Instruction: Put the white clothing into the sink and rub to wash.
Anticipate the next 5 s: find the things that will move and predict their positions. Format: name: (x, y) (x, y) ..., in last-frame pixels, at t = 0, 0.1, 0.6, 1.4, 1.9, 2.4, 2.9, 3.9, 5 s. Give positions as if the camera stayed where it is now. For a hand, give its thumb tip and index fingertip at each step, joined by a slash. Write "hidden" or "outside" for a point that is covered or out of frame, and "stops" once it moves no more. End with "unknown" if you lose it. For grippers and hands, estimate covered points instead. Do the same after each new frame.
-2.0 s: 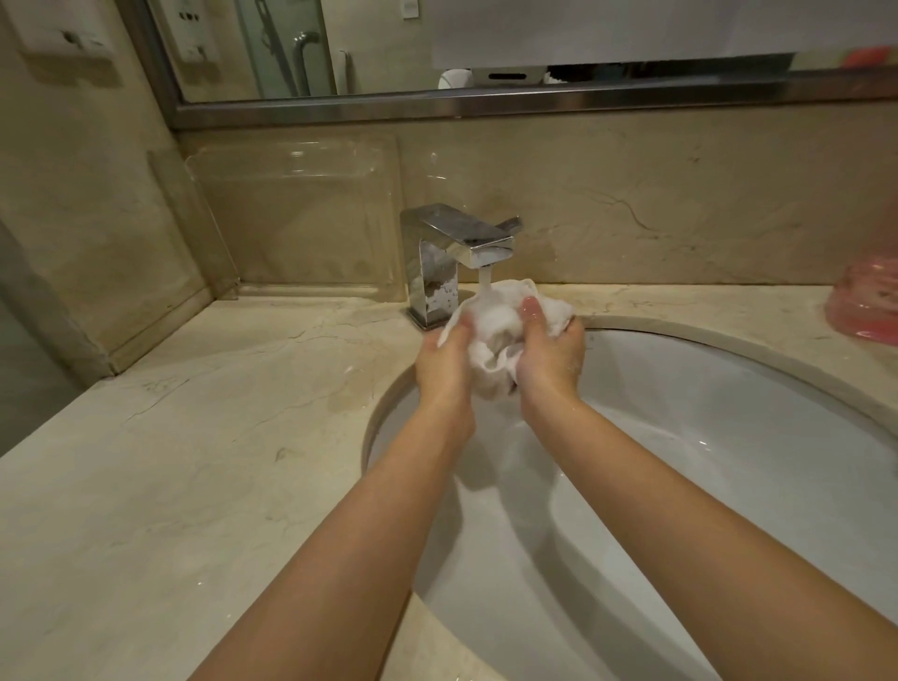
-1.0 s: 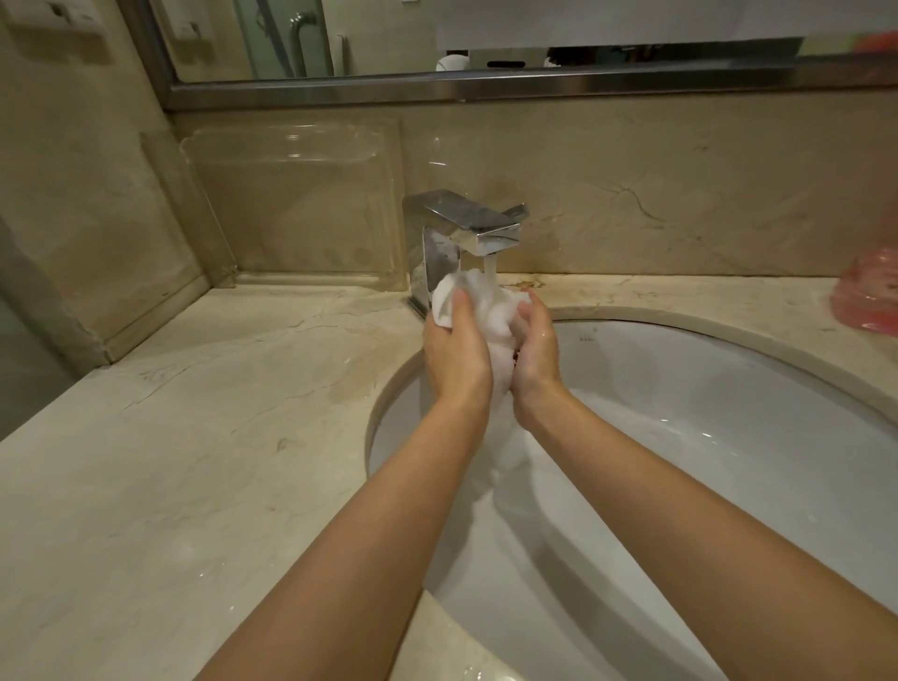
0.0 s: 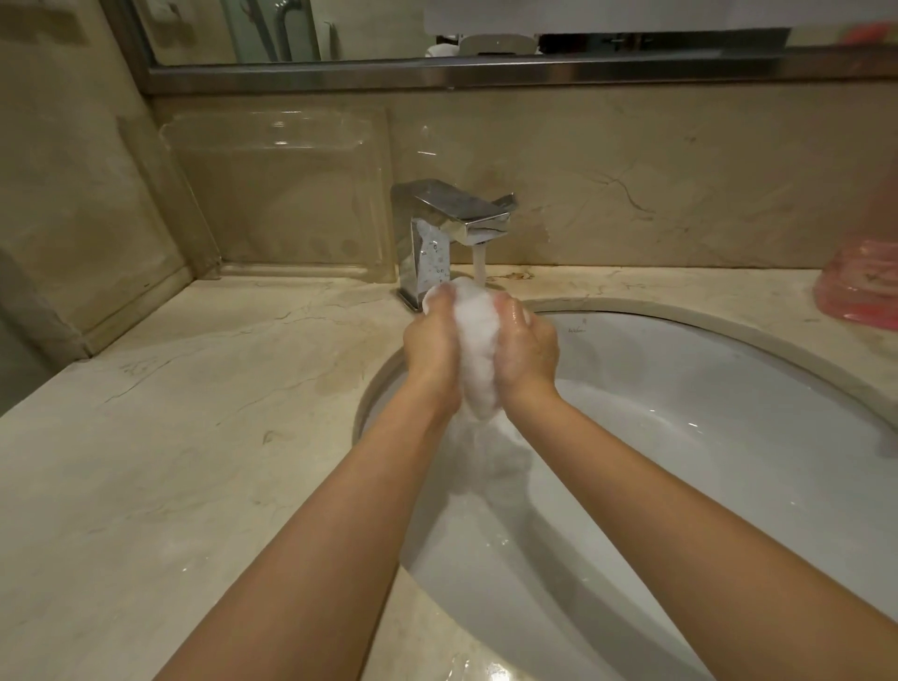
white towel: (476, 341) (488, 333) (499, 304) (486, 328) (492, 327) (526, 305) (471, 323) (492, 323) (473, 326)
left hand: (451, 285)/(475, 306) (468, 266)/(484, 296) (461, 270)/(503, 296) (464, 310)/(482, 316) (458, 292)/(465, 294) (523, 314)/(470, 304) (405, 275)/(446, 305) (469, 287)/(467, 308) (430, 294)/(447, 303)
right hand: (500, 294)/(480, 330) (521, 290)/(493, 315) (536, 287)/(498, 304) (499, 292)/(483, 318) (492, 298)/(485, 305) (564, 279)/(528, 286) (508, 269)/(488, 307) (544, 271)/(500, 291) (518, 264)/(510, 280)

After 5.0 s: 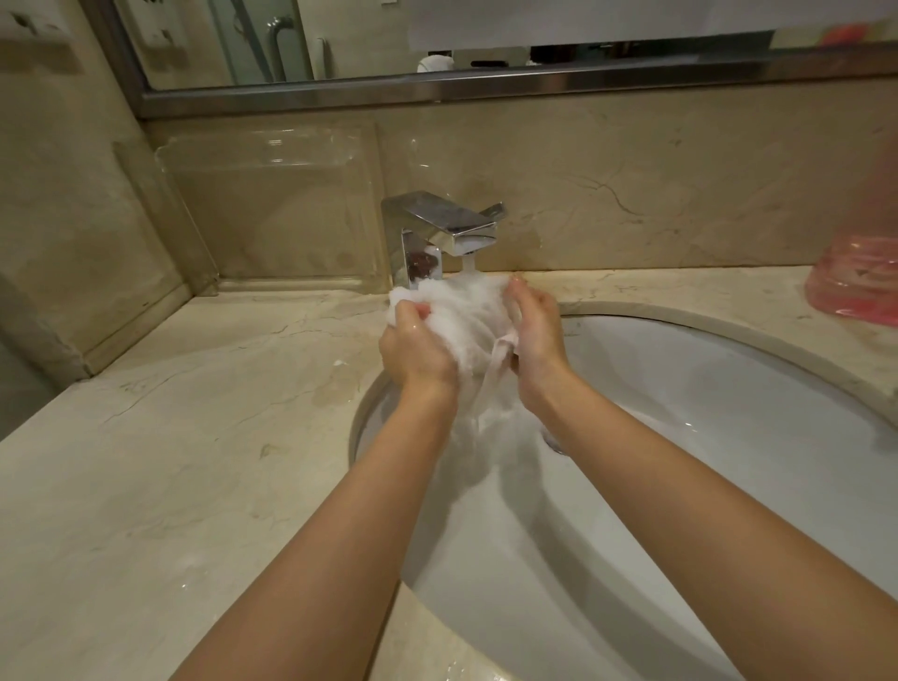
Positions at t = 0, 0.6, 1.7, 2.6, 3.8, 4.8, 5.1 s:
white towel: (466, 334) (485, 343) (509, 335) (468, 344) (477, 362) (526, 330) (507, 336)
left hand: (422, 303)/(439, 312) (438, 305)/(439, 303) (534, 383)/(525, 339) (448, 313)/(434, 299) (469, 334)/(500, 344) (516, 285)/(511, 291) (490, 283)/(462, 309)
right hand: (508, 271)/(501, 287) (517, 278)/(493, 293) (537, 235)/(494, 252) (493, 315)/(464, 362) (488, 309)/(500, 333) (530, 305)/(498, 320) (514, 310)/(493, 315)

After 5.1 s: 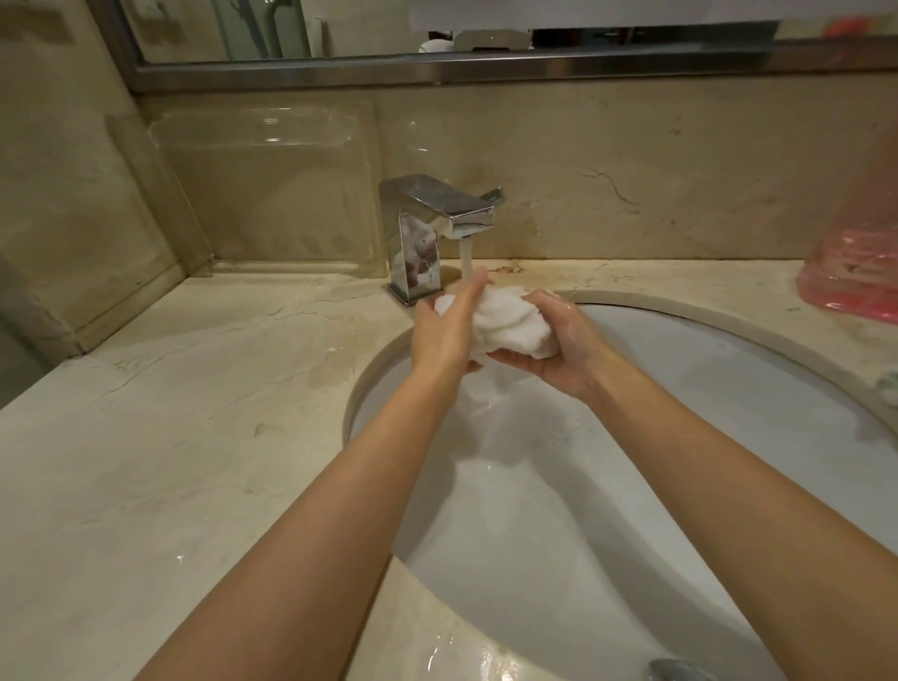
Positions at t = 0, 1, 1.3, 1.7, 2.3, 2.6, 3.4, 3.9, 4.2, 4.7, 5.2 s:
white towel: (502, 322) (493, 376) (455, 353) (458, 348) (469, 328) (456, 320) (520, 297) (509, 304) (473, 321) (497, 323) (495, 340)
left hand: (487, 268)/(458, 294) (489, 273)/(493, 311) (405, 286)/(433, 313) (417, 303)/(428, 315) (461, 268)/(461, 287) (451, 277)/(444, 274) (500, 320)/(488, 293) (457, 276)/(475, 275) unknown
right hand: (510, 296)/(488, 301) (462, 424)/(461, 404) (454, 383)/(445, 351) (466, 361)/(472, 327) (456, 351)/(461, 294) (459, 336)/(467, 334) (556, 232)/(536, 267) (571, 246)/(537, 253) (503, 279)/(468, 313) (515, 245)/(527, 218) (515, 223)/(532, 196)

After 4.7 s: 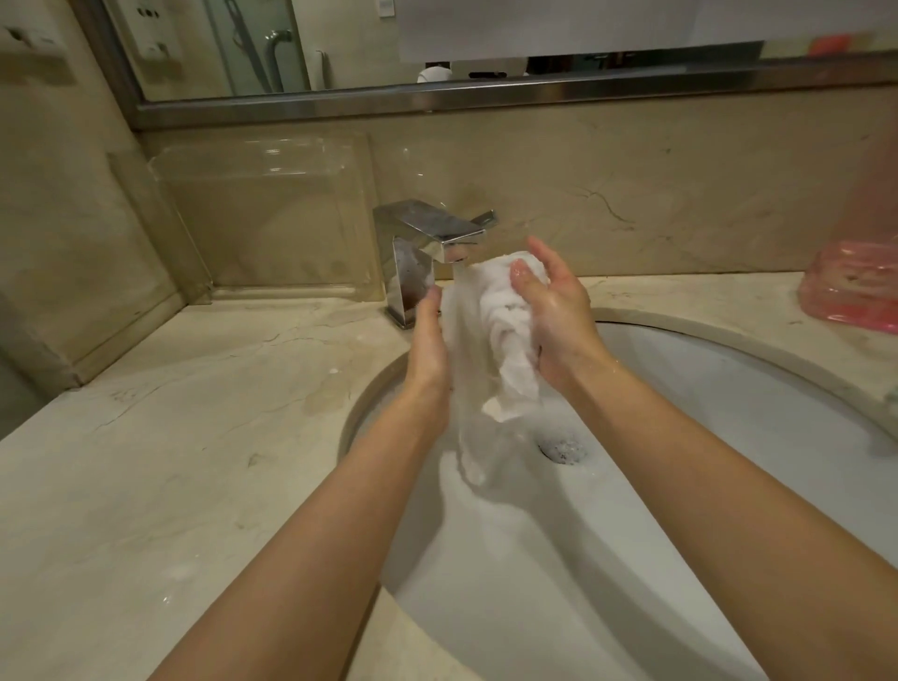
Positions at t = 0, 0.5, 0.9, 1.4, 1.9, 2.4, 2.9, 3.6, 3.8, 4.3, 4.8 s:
white towel: (494, 344) (492, 362) (496, 341) (463, 353) (494, 326) (470, 342) (467, 355) (523, 416) (534, 461) (568, 426) (579, 436)
left hand: (442, 288)/(488, 312) (452, 295)/(449, 317) (520, 362)/(478, 340) (447, 316)/(428, 308) (524, 306)/(487, 290) (456, 324)/(473, 331) (438, 330)/(452, 326) (527, 327)/(537, 345) (562, 356)/(560, 382) (579, 340)/(589, 312) (572, 379)/(576, 388)
right hand: (509, 266)/(520, 239) (508, 245)/(524, 218) (523, 245)/(528, 231) (487, 343)/(477, 375) (509, 300)/(466, 315) (468, 309)/(485, 343) (507, 260)/(501, 232) (496, 314)/(478, 360) (580, 430)/(509, 451) (510, 487)/(503, 442) (559, 445)/(561, 454)

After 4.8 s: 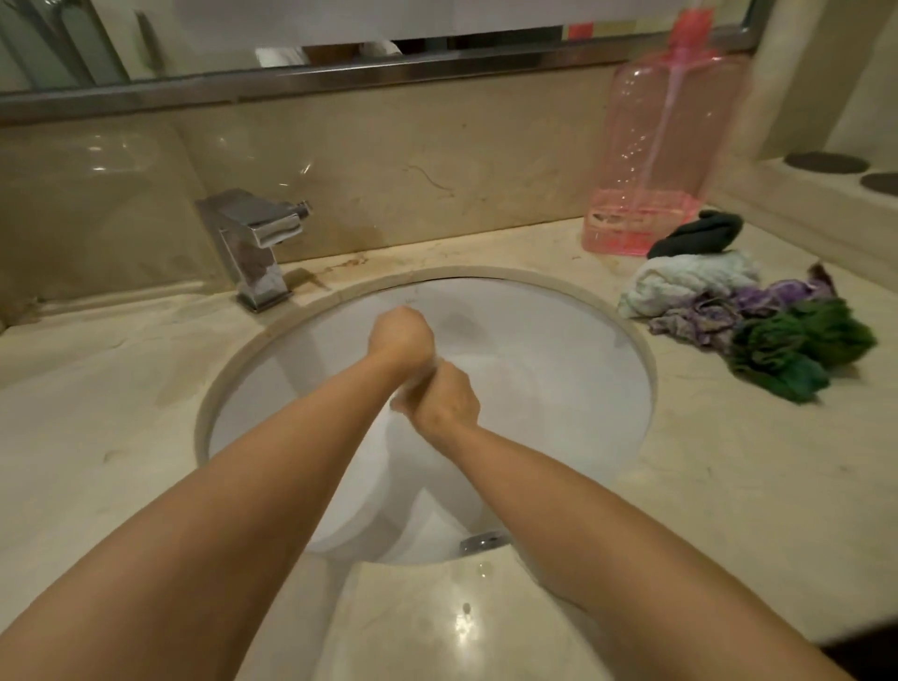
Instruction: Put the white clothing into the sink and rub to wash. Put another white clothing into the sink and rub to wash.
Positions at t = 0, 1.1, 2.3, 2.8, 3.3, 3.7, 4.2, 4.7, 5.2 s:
white towel: (424, 376) (476, 410) (500, 354) (708, 273) (647, 266) (368, 297) (190, 351) (168, 365) (168, 365)
left hand: (413, 331)/(421, 338) (449, 331)/(469, 339) (508, 407)/(509, 371) (669, 309)/(639, 262) (704, 254)/(620, 206) (342, 275)/(330, 292) (112, 377)/(87, 350) (429, 342)/(461, 332) (558, 381)/(589, 391)
right hand: (408, 387)/(407, 393) (470, 444)/(453, 436) (534, 320)/(508, 312) (801, 242)/(777, 205) (694, 313)/(701, 236) (400, 321)/(416, 289) (212, 372)/(203, 339) (535, 311)/(518, 282) (637, 292)/(648, 276)

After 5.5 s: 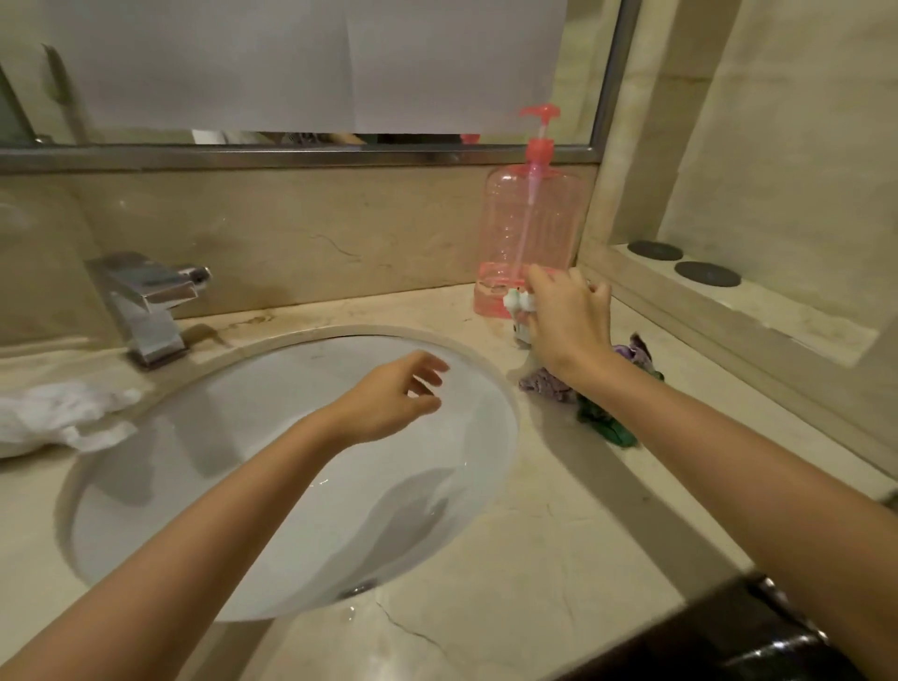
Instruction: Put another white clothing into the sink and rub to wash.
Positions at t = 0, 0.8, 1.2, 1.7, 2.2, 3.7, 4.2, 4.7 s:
off-white towel: (522, 312) (197, 390) (167, 370) (167, 382) (195, 399) (210, 397) (203, 373) (193, 394)
left hand: (438, 397)/(449, 369) (246, 409)/(233, 390) (232, 389)/(200, 384) (180, 359)/(182, 368) (168, 360)/(177, 373) (146, 384)/(171, 378) (256, 405)/(231, 390) (161, 389)/(173, 368)
right hand: (525, 301)/(525, 283) (258, 337)/(219, 282) (251, 305)/(213, 258) (207, 344)/(189, 365) (241, 332)/(216, 346) (326, 297)/(304, 308) (257, 290)/(225, 301) (250, 378)/(257, 398)

